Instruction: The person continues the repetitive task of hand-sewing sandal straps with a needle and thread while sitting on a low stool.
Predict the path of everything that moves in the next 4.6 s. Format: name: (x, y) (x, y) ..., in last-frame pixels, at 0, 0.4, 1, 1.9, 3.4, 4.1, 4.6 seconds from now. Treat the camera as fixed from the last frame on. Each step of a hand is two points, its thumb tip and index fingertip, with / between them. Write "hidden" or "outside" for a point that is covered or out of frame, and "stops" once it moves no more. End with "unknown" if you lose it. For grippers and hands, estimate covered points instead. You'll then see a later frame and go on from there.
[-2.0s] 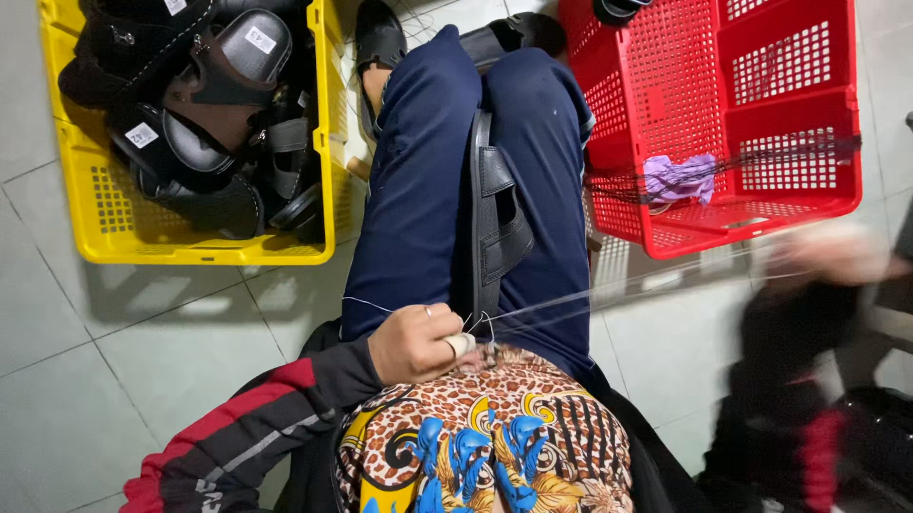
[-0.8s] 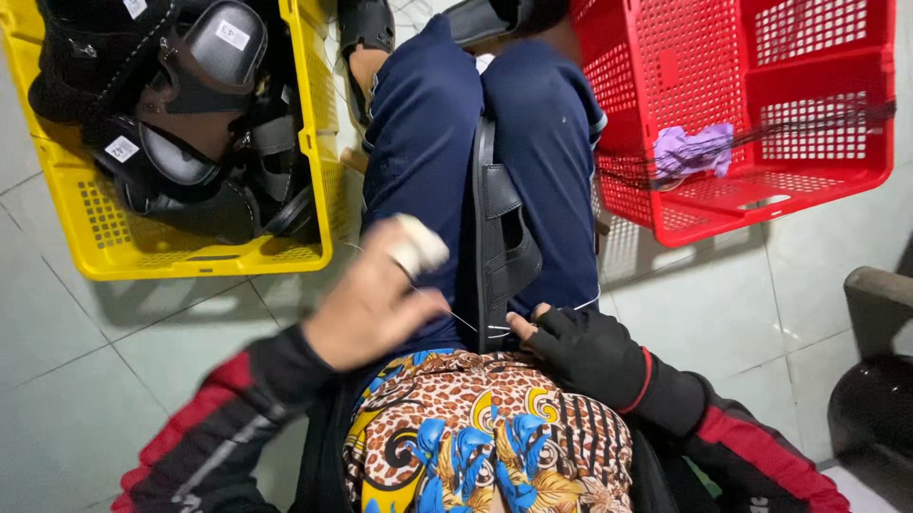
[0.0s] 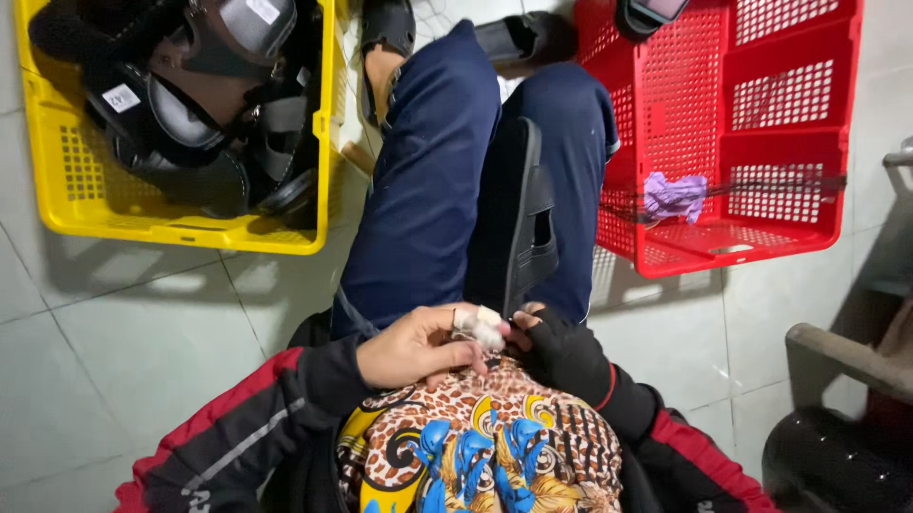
white thread: (496, 336) (497, 334) (498, 330) (488, 291) (492, 317) (502, 337) (507, 332)
sewing awl with wooden handle: (522, 331) (530, 349) (646, 324) (538, 346) (516, 326) (524, 342) (530, 338)
left hand: (485, 360)/(490, 351) (504, 353)/(490, 324) (486, 369)/(464, 365) (484, 193)/(493, 222) (489, 335)/(485, 296) (500, 365)/(484, 363) (506, 365)/(491, 362)
right hand: (510, 351)/(514, 322) (536, 365)/(519, 329) (680, 322)/(688, 334) (534, 354)/(515, 341) (511, 345)/(514, 317) (558, 350)/(544, 329) (539, 365)/(529, 340)

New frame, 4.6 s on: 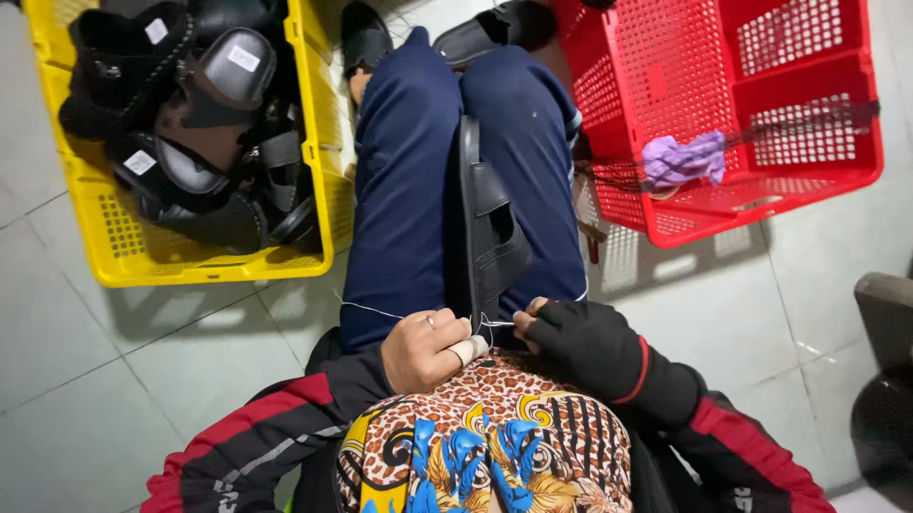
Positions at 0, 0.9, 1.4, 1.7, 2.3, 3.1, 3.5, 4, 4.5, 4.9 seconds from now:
white thread: (488, 323) (481, 327) (482, 324) (482, 326) (482, 327) (449, 287) (458, 293) (462, 300) (482, 303) (506, 305)
sewing awl with wooden handle: (516, 326) (545, 332) (513, 326) (531, 327) (538, 346) (529, 320) (513, 318) (525, 306) (513, 313) (541, 326)
left hand: (481, 356)/(471, 355) (477, 357)/(461, 357) (484, 354)/(457, 360) (480, 354)/(451, 361) (438, 308)/(453, 326) (403, 242)/(376, 187) (483, 330)/(467, 256) (472, 313)/(451, 313) (482, 320)/(478, 281) (503, 316)/(479, 316)
right hand: (530, 353)/(516, 329) (583, 343)/(571, 327) (524, 338)/(517, 323) (562, 330)/(555, 329) (535, 370)/(519, 316) (531, 340)/(519, 303) (515, 346)/(504, 297) (522, 318)/(523, 299) (516, 327)/(511, 298) (565, 351)/(534, 318)

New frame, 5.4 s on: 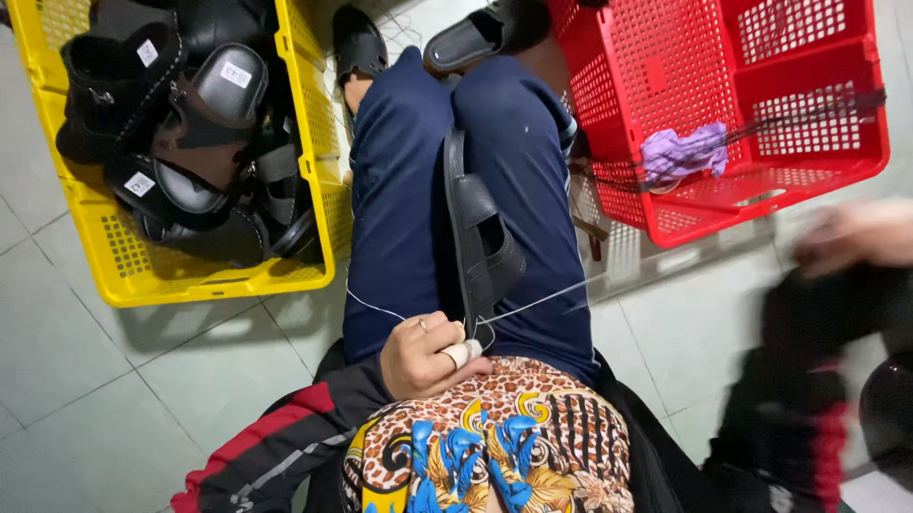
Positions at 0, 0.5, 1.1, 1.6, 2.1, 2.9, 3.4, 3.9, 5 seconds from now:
black sandal: (478, 239) (473, 240) (480, 238) (483, 238) (488, 231) (506, 234) (489, 242) (485, 252) (482, 266)
white thread: (489, 322) (482, 324) (450, 296) (451, 304) (459, 294) (476, 308) (472, 316) (497, 321) (493, 334)
sewing awl with wooden handle: (819, 254) (543, 352) (533, 323) (513, 322) (514, 317) (527, 310) (504, 322) (543, 328) (637, 339)
left hand: (493, 368)/(452, 358) (431, 308)/(461, 315) (406, 255)/(385, 211) (477, 345)/(455, 262) (494, 343)/(462, 262) (484, 337)/(465, 305) (479, 338)/(470, 301) (491, 332)/(467, 302) (493, 386)/(475, 308)
right hand: (778, 244)/(762, 250) (545, 366)/(522, 317) (534, 343)/(515, 307) (537, 329)/(493, 307) (552, 331)/(496, 304) (525, 332)/(527, 305) (507, 344)/(501, 312) (567, 359)/(525, 317) (639, 351)/(615, 353)

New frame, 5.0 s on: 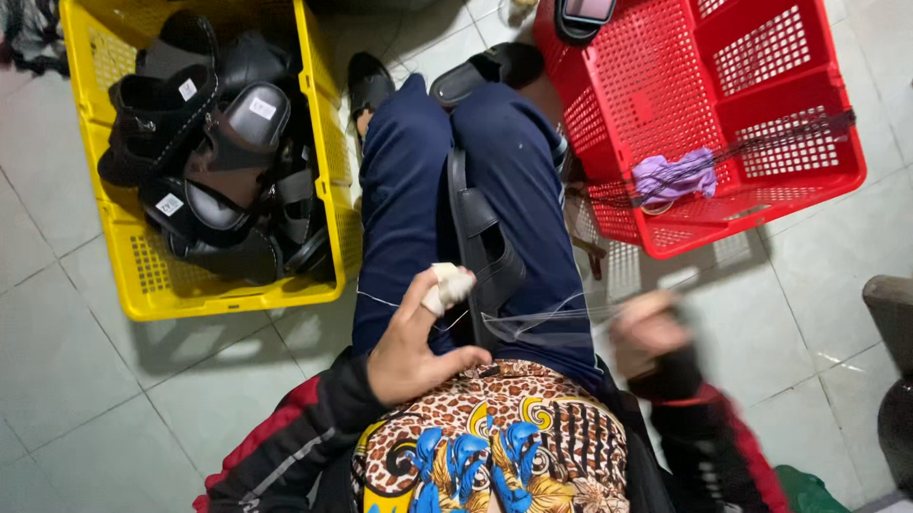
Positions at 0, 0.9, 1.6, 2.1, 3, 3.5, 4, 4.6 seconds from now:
black sandal: (482, 254) (475, 245) (483, 238) (488, 239) (500, 234) (486, 228) (488, 227) (484, 242)
white thread: (495, 322) (474, 293) (455, 296) (462, 297) (488, 298) (501, 302) (499, 296) (483, 290)
sewing awl with wooden handle: (631, 328) (528, 333) (512, 310) (517, 313) (517, 302) (532, 321) (540, 328) (550, 337)
left hand: (495, 364)/(477, 291) (431, 222)/(448, 243) (473, 320)/(457, 259) (490, 326)/(468, 265) (491, 314)/(481, 279) (495, 316)/(474, 323) (497, 330)/(462, 307) (434, 207)/(460, 232)
right hand: (634, 340)/(610, 341) (524, 338)/(505, 334) (521, 346)/(498, 302) (539, 331)/(499, 301) (520, 327)/(513, 292) (549, 345)/(528, 314) unknown

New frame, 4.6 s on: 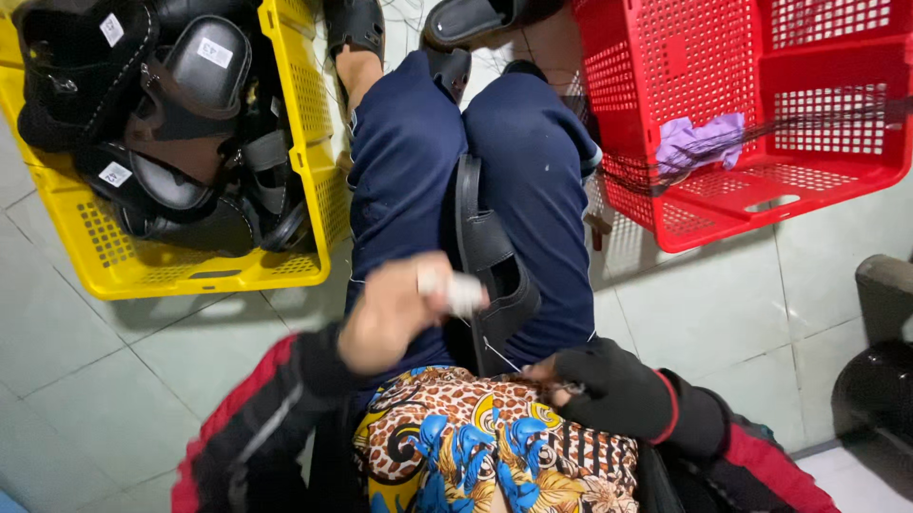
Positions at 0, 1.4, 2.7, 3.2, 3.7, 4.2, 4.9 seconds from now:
white thread: (489, 346) (459, 316) (483, 324) (514, 324) (495, 324) (490, 330) (482, 298)
sewing awl with wooden handle: (556, 385) (518, 336) (519, 334) (546, 335) (538, 344) (859, 262) (548, 345)
left hand: (438, 271)/(467, 292) (487, 351)/(467, 282) (480, 345)/(472, 299) (500, 341)/(478, 335) (495, 347)/(484, 342) (494, 373)/(450, 349) (429, 222)/(446, 243)
right hand: (548, 388)/(529, 368) (538, 351)/(499, 320) (524, 347)/(507, 321) (587, 384)/(544, 334) (548, 370)/(533, 351) (681, 306)/(657, 281) (543, 357)/(520, 333)

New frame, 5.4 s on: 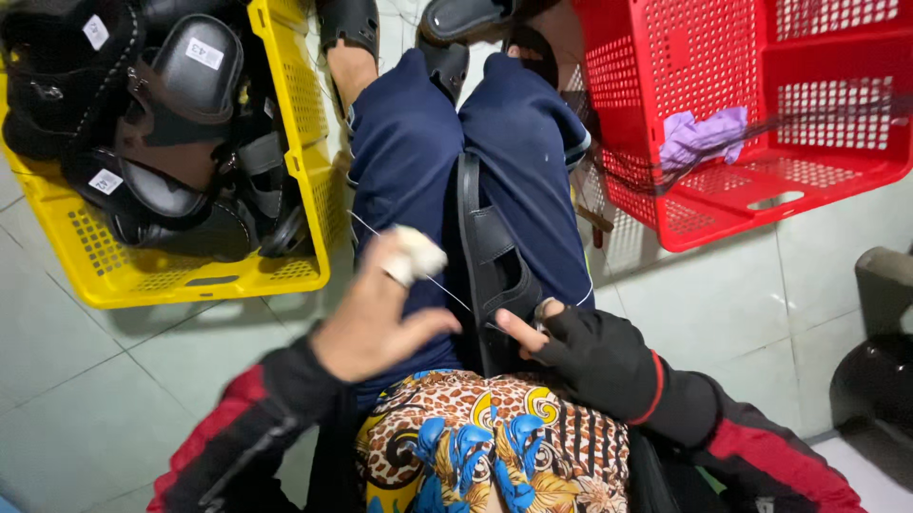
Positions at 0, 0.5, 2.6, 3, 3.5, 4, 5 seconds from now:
black sandal: (492, 265) (494, 263) (493, 262) (494, 267) (492, 260) (491, 273) (471, 306)
white thread: (459, 302) (456, 309) (495, 324) (496, 336) (455, 272) (460, 297) (525, 280)
sewing awl with wooden handle: (531, 336) (527, 326) (775, 309) (549, 320) (543, 331) (607, 292) (600, 259)
left hand: (456, 312)/(426, 254) (484, 345)/(459, 291) (493, 367)/(457, 356) (470, 340)/(442, 351) (403, 174)/(426, 186) (404, 231)/(369, 185) (455, 197)/(476, 160)
right hand: (537, 366)/(503, 323) (558, 344)/(505, 315) (676, 307)/(664, 308) (541, 347)/(540, 280) (535, 334)/(517, 323) (580, 301)/(588, 274) (595, 255)/(605, 242)

